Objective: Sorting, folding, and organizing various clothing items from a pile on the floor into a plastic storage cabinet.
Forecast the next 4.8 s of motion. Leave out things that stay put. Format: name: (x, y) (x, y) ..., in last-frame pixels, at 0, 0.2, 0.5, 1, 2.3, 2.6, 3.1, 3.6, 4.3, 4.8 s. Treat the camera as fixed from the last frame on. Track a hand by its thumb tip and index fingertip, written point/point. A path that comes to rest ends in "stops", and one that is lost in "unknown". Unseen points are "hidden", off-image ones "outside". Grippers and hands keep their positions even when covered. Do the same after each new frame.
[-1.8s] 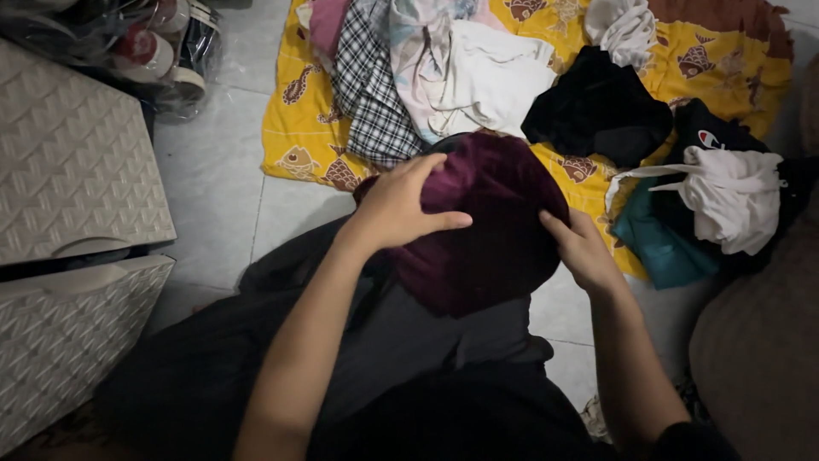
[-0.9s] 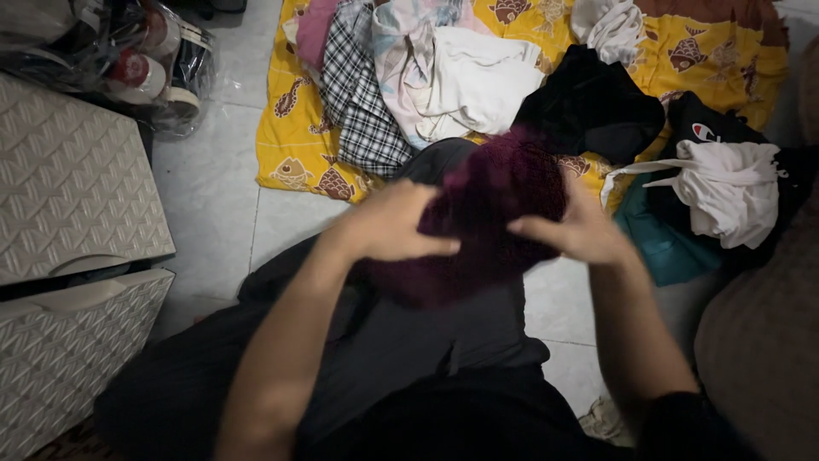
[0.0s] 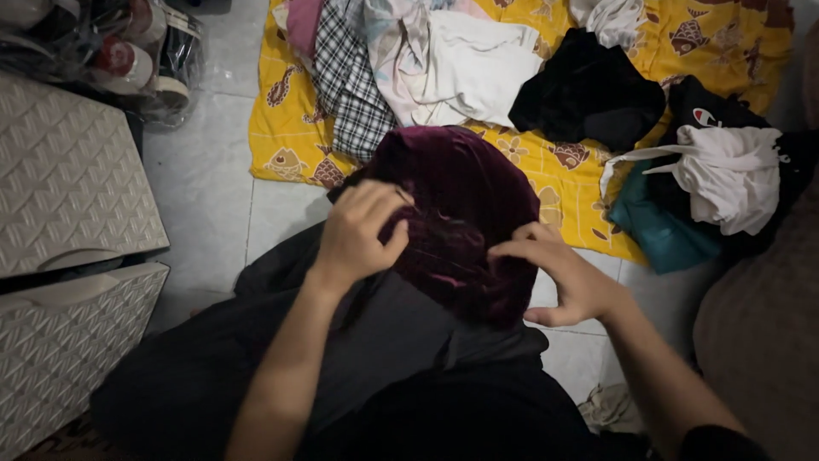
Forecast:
maroon velvet garment: (454, 224) (447, 221) (443, 214) (447, 218) (452, 215) (451, 216) (450, 231) (473, 231) (401, 190) (475, 259)
left hand: (408, 224)/(411, 204) (416, 235)/(422, 196) (431, 267)/(427, 255) (428, 291)/(465, 223) (384, 199)/(379, 199) (358, 266)/(380, 202) (425, 313)/(444, 228) (455, 323)/(475, 235) (405, 259)/(420, 256) (450, 321)/(463, 296)
right hand: (524, 322)/(490, 255) (483, 237)/(478, 212) (461, 249)/(440, 211) (459, 268)/(449, 251) (424, 289)/(416, 263) (413, 314)/(400, 272) (501, 226)/(508, 202) (545, 244)/(541, 210) (421, 179)/(436, 145) (520, 279)/(527, 278)

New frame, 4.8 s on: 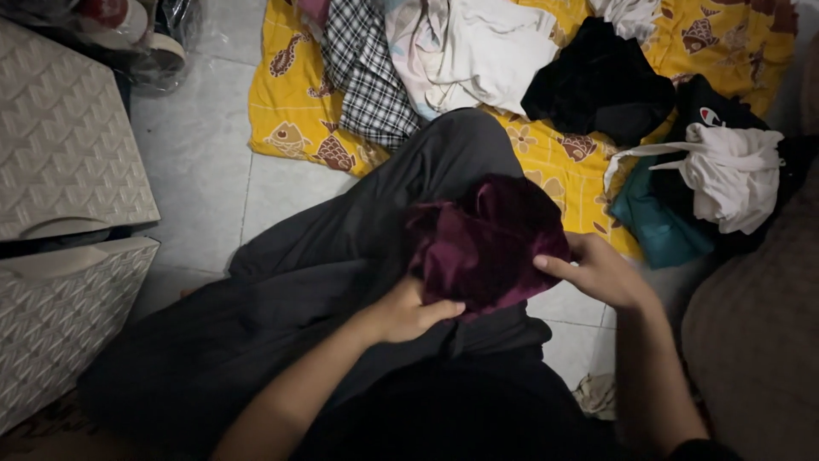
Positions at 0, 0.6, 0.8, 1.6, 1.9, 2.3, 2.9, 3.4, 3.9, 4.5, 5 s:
maroon velvet garment: (486, 246) (486, 249) (472, 247) (478, 258) (481, 253) (474, 264) (471, 264) (381, 196) (324, 187) (257, 187) (260, 200)
left hand: (460, 307)/(473, 282) (430, 242)/(429, 231) (390, 222)/(400, 221) (460, 259)/(413, 229) (459, 268)/(415, 261) (510, 250)/(454, 197) (451, 269)/(458, 234) (351, 213)/(358, 192) (309, 211)/(290, 181) (204, 228)/(243, 193) (212, 237)/(242, 214)
right hand: (532, 267)/(536, 267) (550, 205)/(543, 207) (547, 209)/(537, 214) (495, 172)/(490, 154) (594, 169)/(556, 159) (506, 202)/(493, 186) (599, 150)/(527, 125) (414, 215)/(410, 171) (410, 175)/(385, 153) (322, 280)/(330, 207) (388, 242)/(355, 216)

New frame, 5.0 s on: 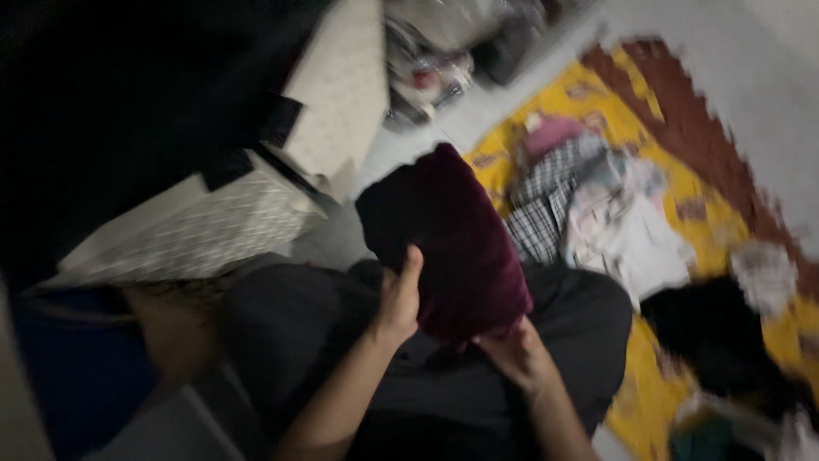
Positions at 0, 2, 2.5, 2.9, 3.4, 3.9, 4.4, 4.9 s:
maroon velvet garment: (448, 243) outside outside outside outside outside outside outside
left hand: (415, 248)/(418, 241) outside (298, 19)/outside (197, 13)/outside outside outside outside outside

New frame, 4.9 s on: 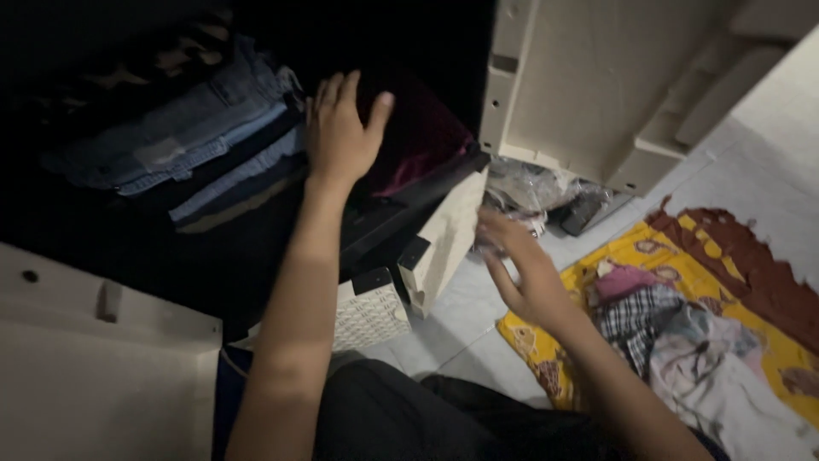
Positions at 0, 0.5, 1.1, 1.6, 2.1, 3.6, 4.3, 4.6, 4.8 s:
white denim shorts: (768, 403) (768, 403) (750, 416) (745, 413) (740, 407) (498, 333) (535, 383) (511, 403) (515, 386)
left hand: (389, 100)/(360, 73) (498, 201)/(481, 148) (540, 400)/(541, 375) (546, 407)/(547, 381) (546, 406)/(545, 380) (499, 313)/(491, 296) (507, 328)/(489, 324) (456, 326)/(469, 328) (472, 328)/(496, 329)
right hand: (490, 258)/(480, 232) outside (716, 453)/(760, 420) (791, 447)/(788, 420) (790, 437)/(790, 413) (560, 348)/(551, 344) (596, 335)/(574, 335) (573, 347)/(560, 348) (552, 363)/(560, 326)

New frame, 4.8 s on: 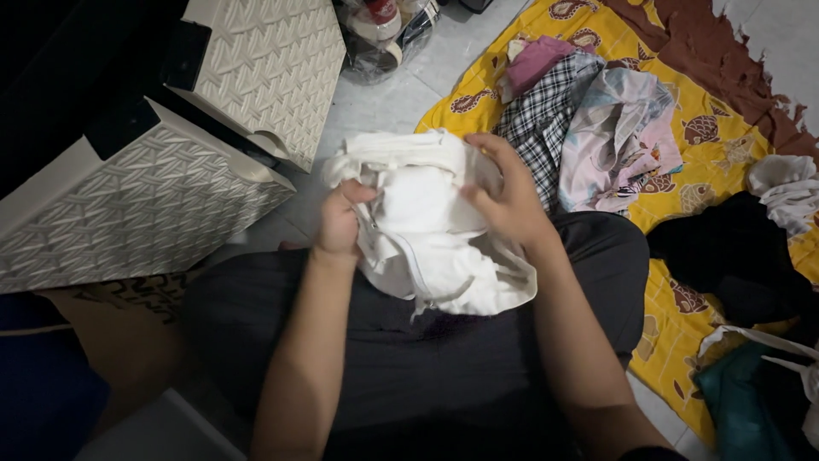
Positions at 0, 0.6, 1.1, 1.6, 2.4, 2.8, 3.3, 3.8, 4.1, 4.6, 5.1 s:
white denim shorts: (429, 224) (451, 239) (438, 224) (443, 219) (446, 200) (475, 185) (491, 184) (453, 170) (487, 170) (478, 143) (455, 176)
left hand: (365, 172)/(396, 165) (384, 220)/(420, 189) (411, 216)/(422, 166) (460, 213)/(430, 177) (411, 205)/(412, 169) (380, 160)/(364, 132) (425, 171)/(425, 169) (436, 169)/(426, 152) (444, 183)/(355, 164) (385, 145)/(397, 130) (405, 152)/(431, 141)
right hand: (464, 186)/(470, 138) (527, 158)/(510, 147) (438, 199)/(453, 173) (479, 160)/(490, 151) (528, 153)/(511, 162) (568, 143)/(548, 125) (570, 143)/(562, 157) (463, 178)/(467, 172) (571, 134)/(534, 132) (637, 128)/(619, 123) (472, 193)/(467, 177)

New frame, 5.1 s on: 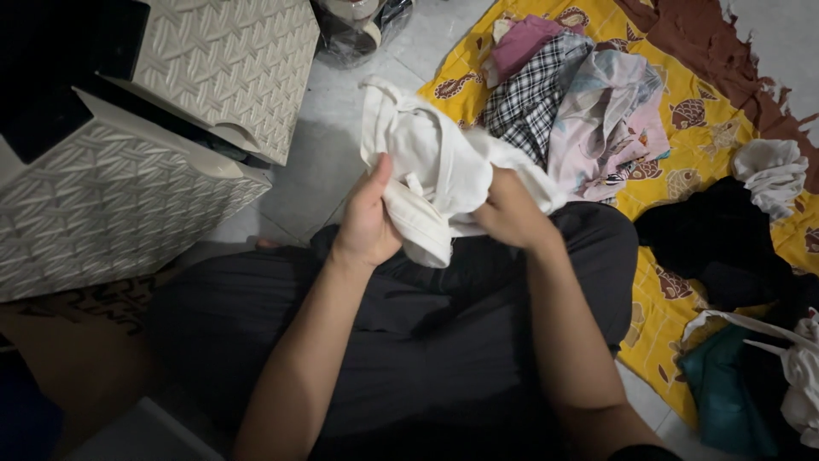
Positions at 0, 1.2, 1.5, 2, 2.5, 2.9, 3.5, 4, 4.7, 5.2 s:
white denim shorts: (442, 173) (480, 165) (553, 143) (745, 172) (779, 186) (613, 275) (603, 279) (596, 274) (603, 276) (596, 269)
left hand: (387, 148)/(415, 135) (386, 180)/(349, 112) (360, 158)/(315, 75) (451, 154)/(458, 89) (666, 362)/(650, 349) (548, 310)/(524, 256) (537, 315)/(523, 307) (575, 299)/(576, 284) (552, 268)/(551, 264) (561, 313)/(585, 318)
right hand: (460, 189)/(454, 173) (606, 126)/(601, 101) (773, 133)/(801, 95) outside outside (702, 343)/(687, 328) (650, 361)/(655, 332) (569, 351)/(567, 342) (553, 341)/(558, 337) (575, 330)/(575, 329)

